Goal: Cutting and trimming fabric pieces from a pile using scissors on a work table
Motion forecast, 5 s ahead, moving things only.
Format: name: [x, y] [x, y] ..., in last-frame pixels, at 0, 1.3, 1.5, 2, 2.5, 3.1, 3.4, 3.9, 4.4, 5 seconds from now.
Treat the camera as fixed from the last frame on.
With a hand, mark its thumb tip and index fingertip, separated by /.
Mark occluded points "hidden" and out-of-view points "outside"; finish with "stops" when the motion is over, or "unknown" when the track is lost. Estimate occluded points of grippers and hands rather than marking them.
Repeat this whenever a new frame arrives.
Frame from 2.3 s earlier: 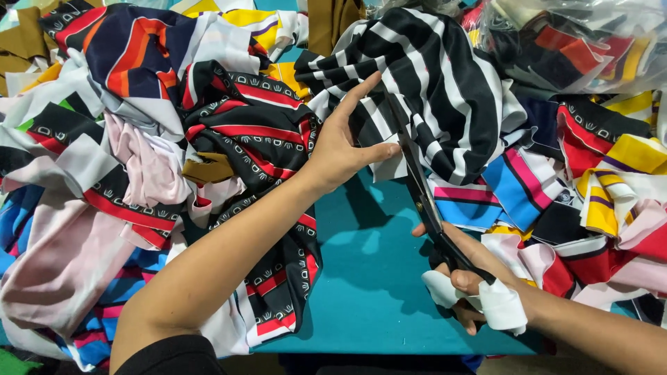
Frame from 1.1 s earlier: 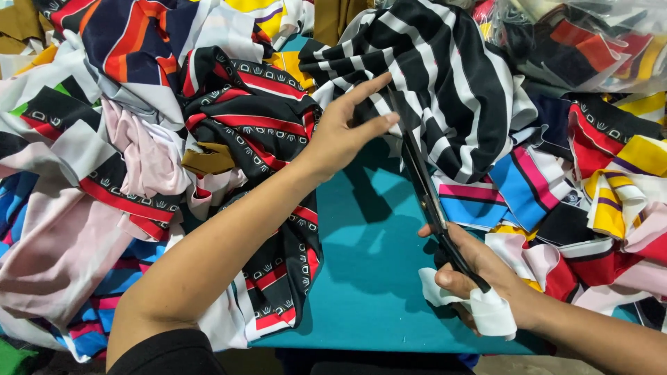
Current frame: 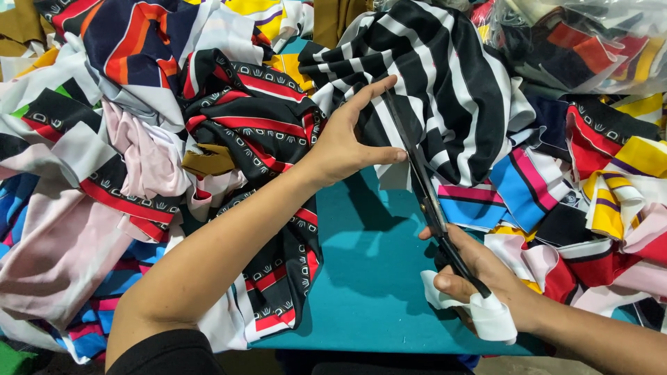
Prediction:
left hand: [402, 155]/[394, 81] [396, 148]/[394, 81] [392, 138]/[395, 84] [371, 102]/[385, 83] [367, 110]/[380, 86] [386, 123]/[383, 68] [387, 135]/[393, 83] [391, 137]/[388, 76] [380, 118]/[377, 67] [399, 144]/[382, 70]
right hand: [437, 280]/[418, 242] [438, 277]/[419, 241] [435, 276]/[419, 241] [435, 277]/[418, 241] [446, 273]/[420, 239] [450, 272]/[420, 237] [454, 270]/[420, 235] [455, 272]/[420, 233] [459, 277]/[417, 238] [465, 274]/[419, 233]

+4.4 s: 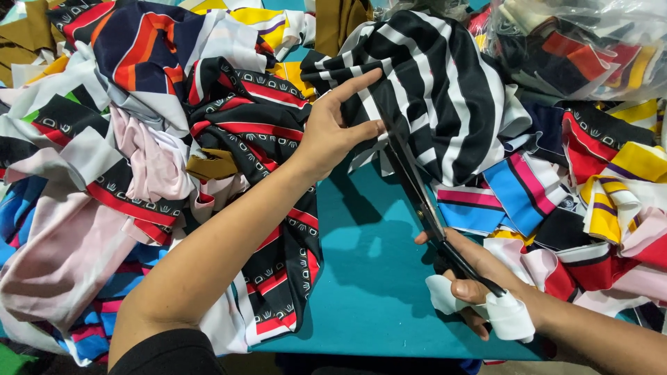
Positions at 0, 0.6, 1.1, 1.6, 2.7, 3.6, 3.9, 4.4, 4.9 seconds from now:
left hand: [380, 124]/[377, 74] [399, 149]/[383, 78] [395, 149]/[378, 75] [405, 162]/[385, 78] [392, 135]/[391, 88] [398, 149]/[389, 81] [381, 119]/[385, 81] [399, 151]/[393, 85] [397, 152]/[392, 84]
right hand: [458, 280]/[417, 241] [464, 276]/[420, 236] [474, 275]/[419, 231] [463, 277]/[418, 232] [446, 274]/[421, 236] [441, 277]/[421, 235] [442, 275]/[422, 235] [457, 276]/[421, 238] [441, 278]/[422, 235]

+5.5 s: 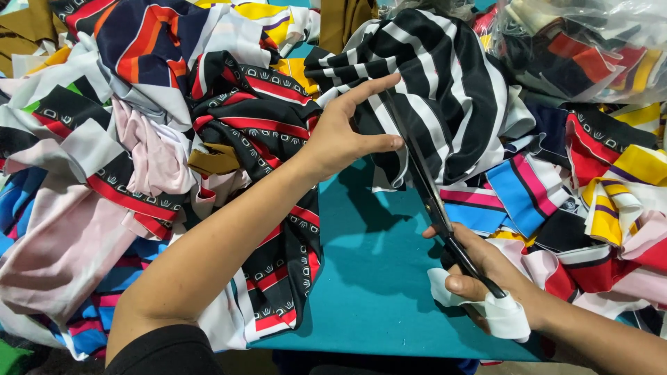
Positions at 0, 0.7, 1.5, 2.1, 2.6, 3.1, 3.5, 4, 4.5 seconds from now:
left hand: [399, 141]/[396, 80] [391, 123]/[393, 78] [403, 148]/[396, 79] [399, 138]/[395, 77] [408, 148]/[397, 74] [386, 111]/[390, 75] [387, 112]/[391, 77] [407, 145]/[395, 71] [410, 153]/[394, 71]

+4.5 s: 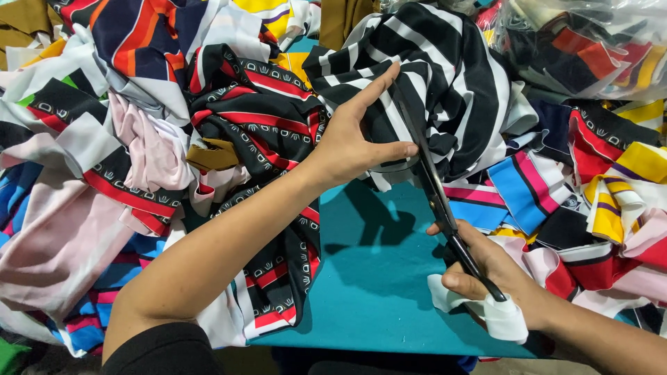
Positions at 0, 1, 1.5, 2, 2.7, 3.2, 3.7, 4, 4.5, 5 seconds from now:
left hand: [412, 150]/[397, 67] [407, 142]/[394, 63] [402, 138]/[391, 61] [402, 139]/[397, 66] [408, 149]/[399, 68] [393, 114]/[397, 78] [404, 141]/[399, 71] [406, 147]/[400, 69] [398, 128]/[393, 66] [407, 144]/[397, 64]

